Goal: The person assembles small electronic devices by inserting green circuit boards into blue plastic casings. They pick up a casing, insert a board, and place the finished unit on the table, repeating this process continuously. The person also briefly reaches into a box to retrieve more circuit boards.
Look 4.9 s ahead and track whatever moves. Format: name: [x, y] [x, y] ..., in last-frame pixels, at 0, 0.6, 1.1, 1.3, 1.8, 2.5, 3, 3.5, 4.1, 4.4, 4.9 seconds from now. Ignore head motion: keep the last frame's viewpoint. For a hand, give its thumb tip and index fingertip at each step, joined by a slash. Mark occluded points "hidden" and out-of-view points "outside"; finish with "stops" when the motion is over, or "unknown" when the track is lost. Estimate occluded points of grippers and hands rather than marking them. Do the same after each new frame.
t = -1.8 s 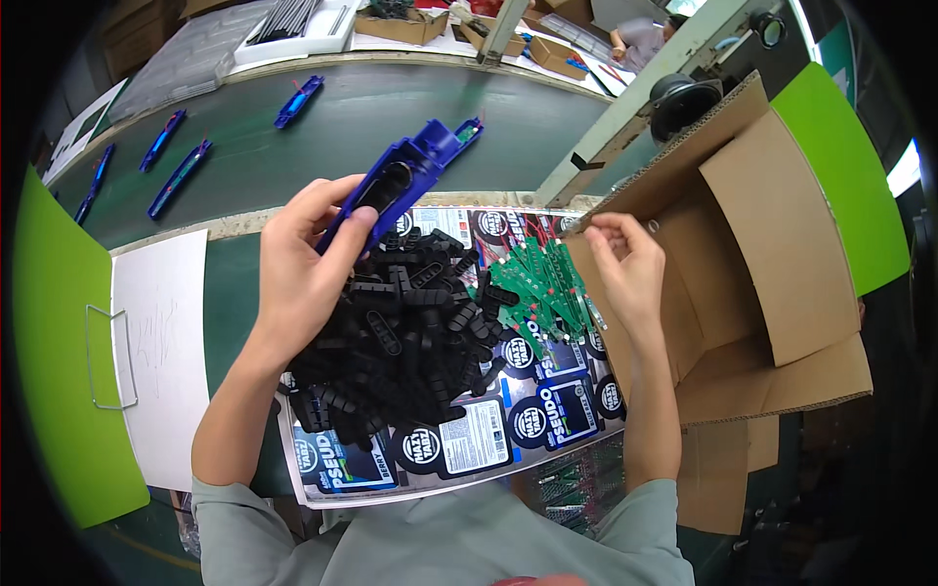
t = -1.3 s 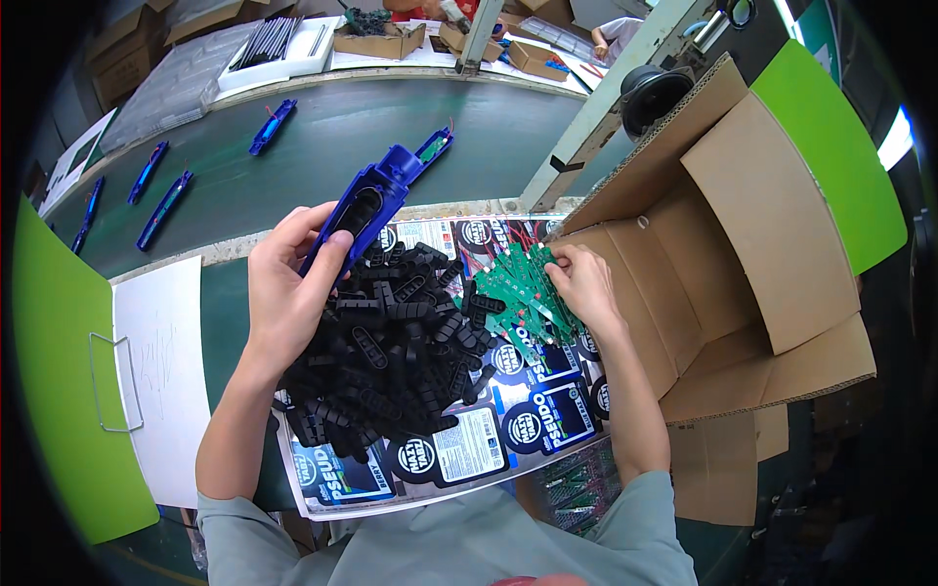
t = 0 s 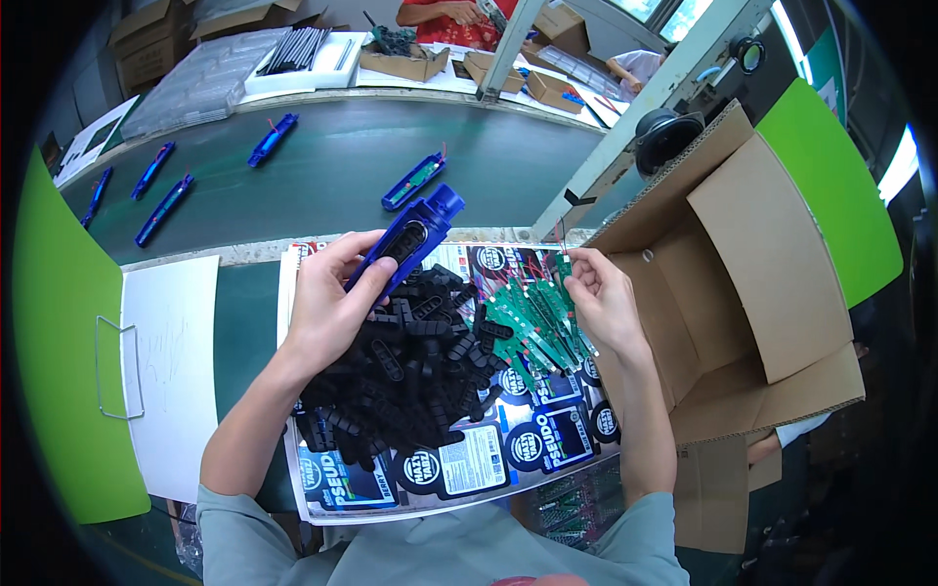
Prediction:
blue plastic casing: [406, 243] [415, 249] [408, 248] [409, 253] [429, 263] [436, 278] [445, 265] [396, 231] [319, 182] [286, 182] [256, 173]
green circuit board with wires: [566, 278] [478, 272] [496, 313] [499, 314] [421, 285] [431, 274] [442, 262] [394, 225] [320, 174] [286, 169] [254, 149]
left hand: [393, 266]/[400, 241] [395, 254]/[412, 226] [386, 242]/[406, 222] [389, 244]/[409, 225] [401, 259]/[425, 234] [412, 272]/[437, 247] [423, 291]/[433, 254] [382, 251]/[388, 214] [312, 194]/[316, 158] [276, 181]/[284, 140] [241, 182]/[257, 153]
right hand: [572, 281]/[571, 259] [528, 237]/[535, 200] [514, 269]/[515, 243] [526, 277]/[526, 253] [459, 265]/[463, 229] [456, 261]/[469, 222] [448, 253]/[460, 231] [480, 283]/[485, 259] [504, 333]/[506, 313] [488, 315]/[489, 297] [476, 333]/[490, 314]

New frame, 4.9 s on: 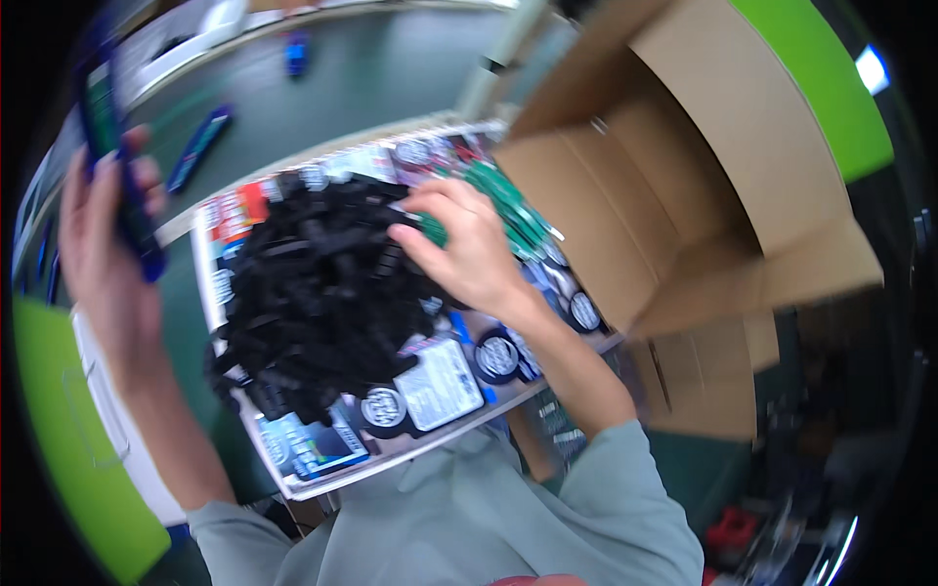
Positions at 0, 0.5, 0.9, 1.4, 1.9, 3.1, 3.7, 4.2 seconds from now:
blue plastic casing: [114, 154] [102, 205] [74, 211] hidden hidden [126, 139] [235, 129] [384, 83]
green circuit board with wires: [107, 132] [71, 195] [48, 258] hidden hidden [96, 140] [233, 113] [387, 74]
black plastic button strips: hidden hidden [214, 386] [212, 352] hidden hidden hidden hidden
left hand: [101, 170]/[113, 135] [79, 169]/[91, 143] [60, 178]/[68, 126] unknown
right hand: [399, 236]/[410, 210] [286, 464]/[270, 434] [274, 428]/[259, 407] [222, 392]/[216, 377] [226, 399]/[213, 387] [422, 309]/[414, 287] [407, 340]/[391, 312] [403, 348]/[389, 322]

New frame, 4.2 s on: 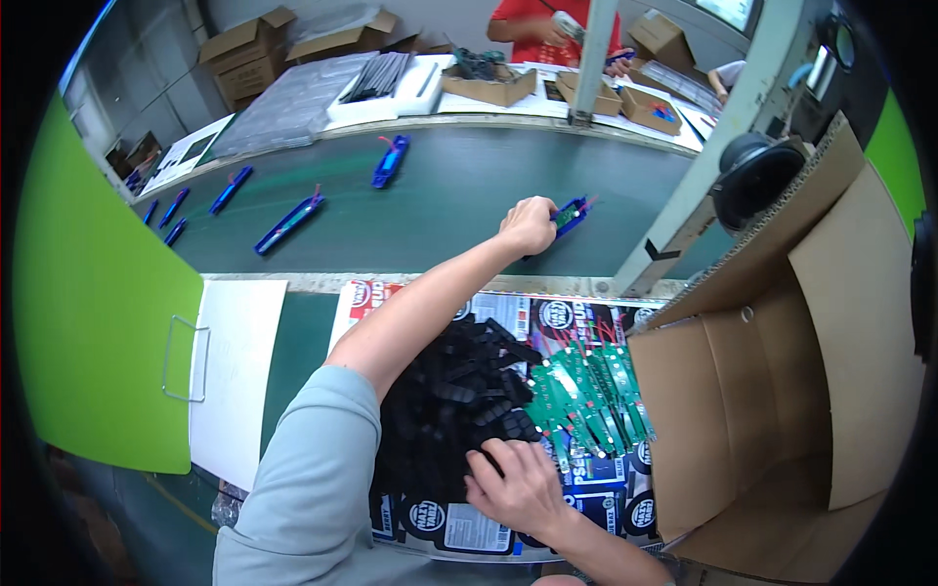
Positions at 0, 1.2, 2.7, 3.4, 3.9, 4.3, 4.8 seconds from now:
blue plastic casing: [561, 221] [422, 245] stops
green circuit board with wires: [564, 217] [423, 212] stops
bunch of green circuit boards: hidden hidden outside outside outside [601, 583] [606, 576]
left hand: [550, 226]/[553, 214] [506, 264]/[507, 247] [302, 238]/[315, 227] [301, 244]/[314, 232] [303, 244]/[316, 234] stops
right hand: [475, 479]/[474, 457] [476, 473]/[481, 448] outside outside [589, 580]/outside [588, 577]/outside [600, 567]/[598, 574]

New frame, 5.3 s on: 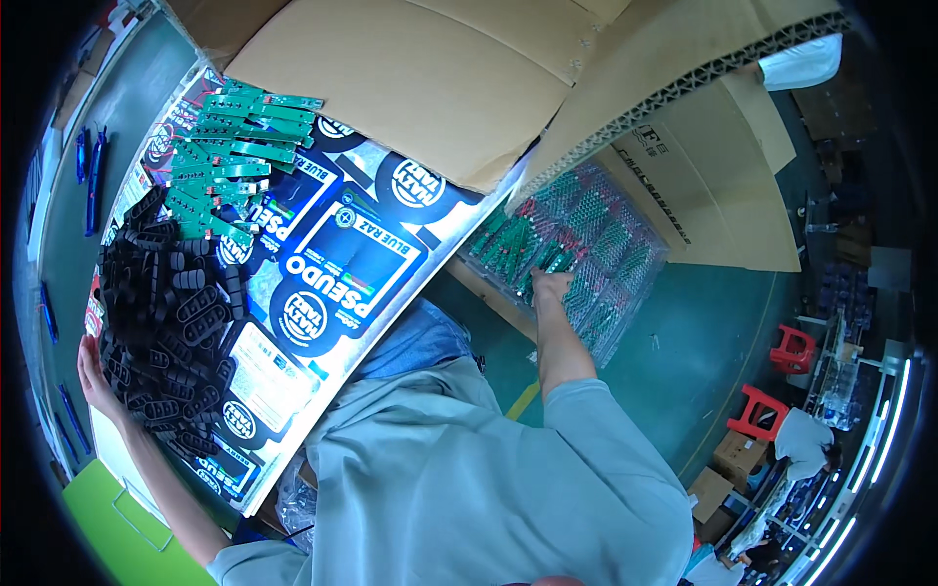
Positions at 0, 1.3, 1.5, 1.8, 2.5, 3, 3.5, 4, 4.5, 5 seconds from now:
bunch of green circuit boards: [551, 264] [600, 278] [592, 303] [520, 362] [234, 120] [257, 113] stops
bunch of green circuit boards: [501, 243] [501, 243] [501, 243] [501, 243] hidden hidden [525, 230] hidden hidden hidden
left hand: [82, 352]/[83, 337] [88, 343]/[89, 328] [95, 338]/[94, 325] [97, 330]/[98, 316] [98, 333]/[99, 319] [92, 338]/[92, 322] [91, 345]/[90, 329] [92, 352]/[91, 337] stops
right hand: [530, 269]/[564, 278] [581, 282]/[589, 276] [572, 332]/[581, 305] [525, 421]/[506, 369] [242, 144]/[244, 75] [320, 232]/[296, 176] [510, 233]/[535, 231] [500, 245]/[527, 245] [501, 224]/[523, 223] [488, 214]/[510, 212]

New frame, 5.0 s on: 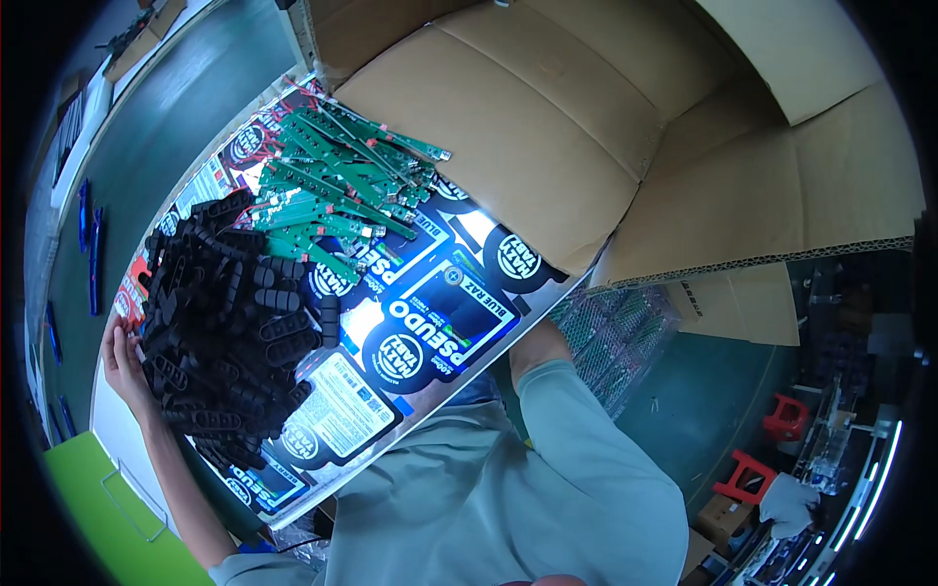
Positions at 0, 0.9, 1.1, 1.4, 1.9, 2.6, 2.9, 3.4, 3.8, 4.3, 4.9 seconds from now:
bunch of green circuit boards: hidden hidden hidden [595, 346] [508, 385] [322, 136] [333, 159] stops
clear plastic tray: [604, 334] [604, 334] [604, 334] [604, 334] [604, 334] [604, 334] [604, 334] [575, 296] [573, 296] [581, 296] [613, 313]
left hand: [114, 329]/[115, 313] [123, 327]/[123, 315] [135, 307]/[137, 298] [139, 308]/[140, 297] [139, 302]/[140, 292] [137, 305]/[138, 294] [124, 311]/[124, 296] [87, 323]/[90, 302] [155, 518]/[143, 487] [430, 463]/[433, 458] [459, 370]/[461, 359]
right hand: [523, 272]/[543, 273] [521, 264]/[536, 263] [553, 284]/[566, 275] [575, 355]/[587, 324] [513, 445]/[470, 380] [314, 158]/[338, 97] [434, 245]/[452, 207] [599, 374]/[614, 380] [617, 390]/[627, 395] [629, 389]/[632, 391] [672, 390]/[672, 385]

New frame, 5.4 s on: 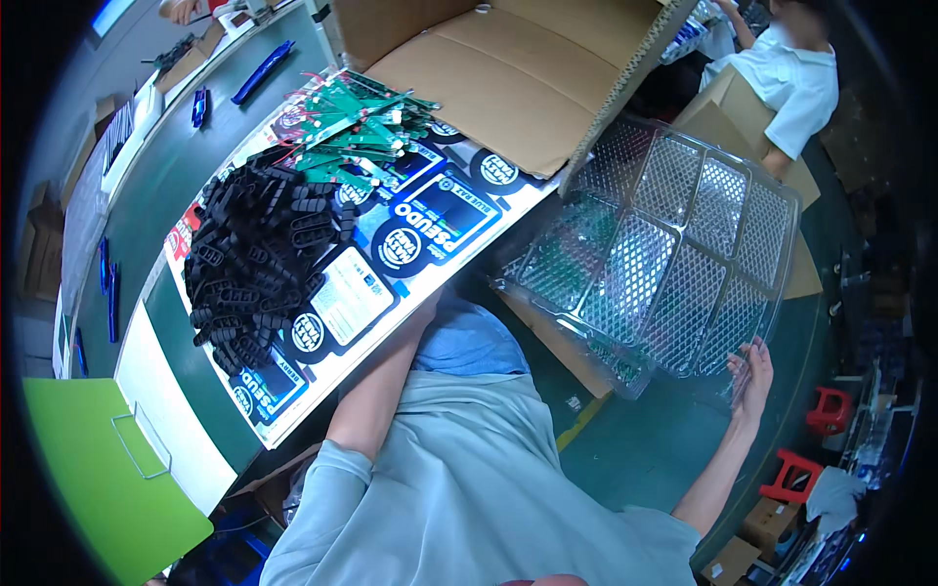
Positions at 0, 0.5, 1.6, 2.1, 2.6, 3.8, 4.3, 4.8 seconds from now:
clear plastic tray: [660, 252] [649, 263] [592, 233] [583, 223] [558, 194] [501, 153] [496, 163] [492, 164]
left hand: [434, 251]/[433, 243] [476, 278]/[477, 267] [502, 292]/[501, 274] [515, 300]/[512, 291] [421, 324]/[424, 310] [371, 348]/[368, 344] [375, 350]/[374, 348] [379, 347]/[378, 346]
right hand: [754, 347]/[754, 336] [780, 322]/[773, 305] [601, 278]/[631, 264] [547, 284]/[591, 268] [502, 252]/[551, 235] [492, 201]/[517, 195] [483, 222]/[494, 228] [480, 225]/[497, 235]

